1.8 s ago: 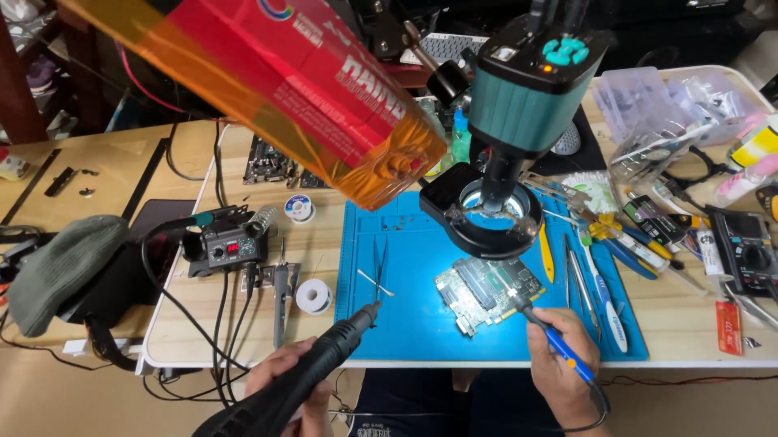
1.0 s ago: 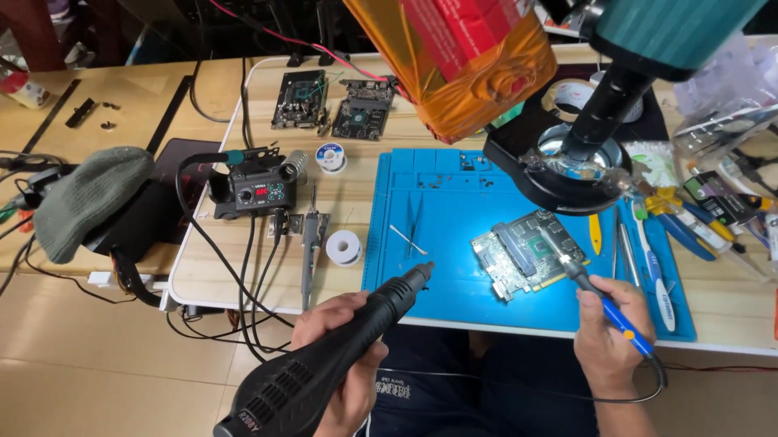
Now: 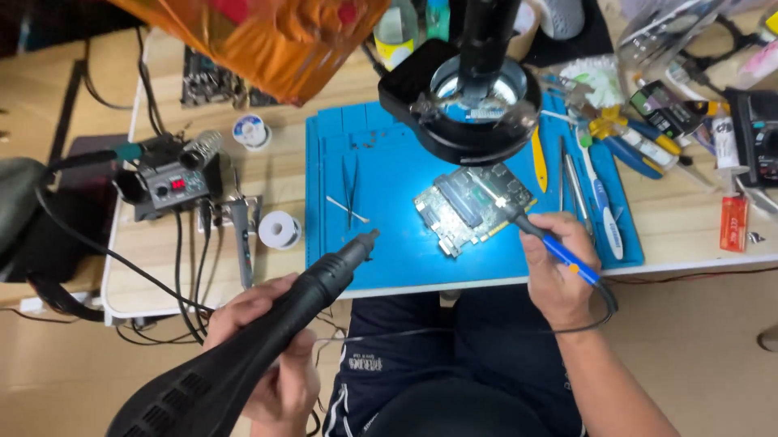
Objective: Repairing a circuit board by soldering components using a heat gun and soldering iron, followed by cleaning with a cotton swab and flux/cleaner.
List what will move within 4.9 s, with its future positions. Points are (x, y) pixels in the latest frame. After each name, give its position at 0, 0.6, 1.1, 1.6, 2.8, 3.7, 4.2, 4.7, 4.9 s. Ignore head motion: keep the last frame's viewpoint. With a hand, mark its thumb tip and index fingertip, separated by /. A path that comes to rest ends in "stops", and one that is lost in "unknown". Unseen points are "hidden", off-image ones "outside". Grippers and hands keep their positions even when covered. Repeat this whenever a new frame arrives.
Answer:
black hot air gun: (253, 345) (321, 291) (341, 263) (352, 254) (348, 257) (328, 278) (334, 291) (351, 270) (354, 265)
blue soldering iron: (557, 249) (545, 247) (536, 252) (532, 253) (529, 251) (527, 256) (530, 266) (516, 261) (519, 262)
left hand: (307, 335)/(266, 306) (385, 273)/(356, 241) (396, 250)/(374, 219) (396, 247)/(380, 222) (390, 250)/(374, 225) (381, 265)/(357, 231) (393, 269)/(364, 236) (405, 253)/(376, 224) (406, 249)/(376, 222)
right hand: (529, 239)/(534, 222) (515, 228)/(518, 224) (505, 236)/(508, 234) (499, 239)/(502, 232) (495, 239)/(499, 231) (496, 234)/(500, 232) (500, 242)/(507, 238) (489, 242)/(496, 241) (488, 241)/(496, 240)

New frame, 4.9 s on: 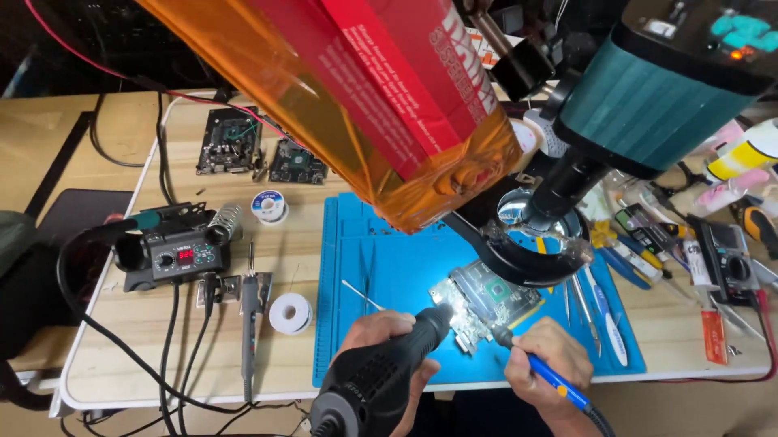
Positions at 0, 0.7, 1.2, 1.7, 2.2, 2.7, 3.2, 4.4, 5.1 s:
black hot air gun: (387, 368) (384, 370) (381, 371) (379, 370) (381, 368) (380, 366) (380, 366) (379, 371) (364, 390)
left hand: (440, 354)/(411, 323) (440, 354)/(409, 326) (435, 354)/(404, 326) (433, 356)/(405, 328) (433, 356)/(406, 325) (431, 357)/(405, 323) (428, 357)/(405, 326) (428, 363)/(404, 328) (420, 375)/(393, 339)

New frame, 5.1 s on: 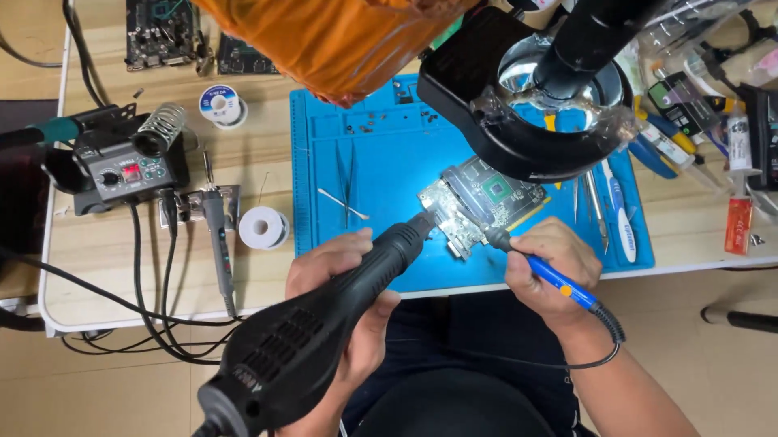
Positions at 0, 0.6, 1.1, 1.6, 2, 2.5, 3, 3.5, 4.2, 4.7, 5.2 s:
black hot air gun: (326, 318) (336, 310) (358, 284) (367, 276) (369, 275) (372, 269) (377, 258) (381, 251) (389, 289) (405, 252) (412, 238)
left hand: (392, 298)/(361, 257) (406, 289)/(370, 250) (414, 276)/(387, 235) (414, 275)/(389, 232) (418, 272)/(395, 229) (418, 268)/(394, 227) (424, 259)/(400, 222) (427, 251)/(404, 219) (456, 270)/(420, 234) (463, 251)/(430, 211) (463, 242)/(440, 217)

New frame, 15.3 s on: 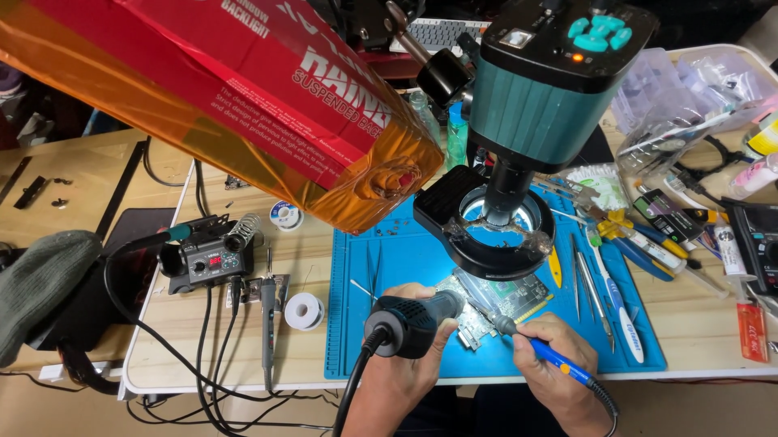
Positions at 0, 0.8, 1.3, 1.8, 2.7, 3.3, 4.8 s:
black hot air gun: (411, 322) (411, 322) (411, 322) (412, 323) (406, 328) (404, 330) (185, 418)
blue soldering iron: (543, 351) (543, 351) (546, 352) (545, 353) (540, 363) (540, 364) (555, 361)
left hand: (452, 323)/(431, 298) (452, 323)/(432, 299) (451, 323)/(430, 297) (453, 324)/(432, 299) (448, 328)/(429, 300) (447, 328)/(428, 301) outside/(151, 411)

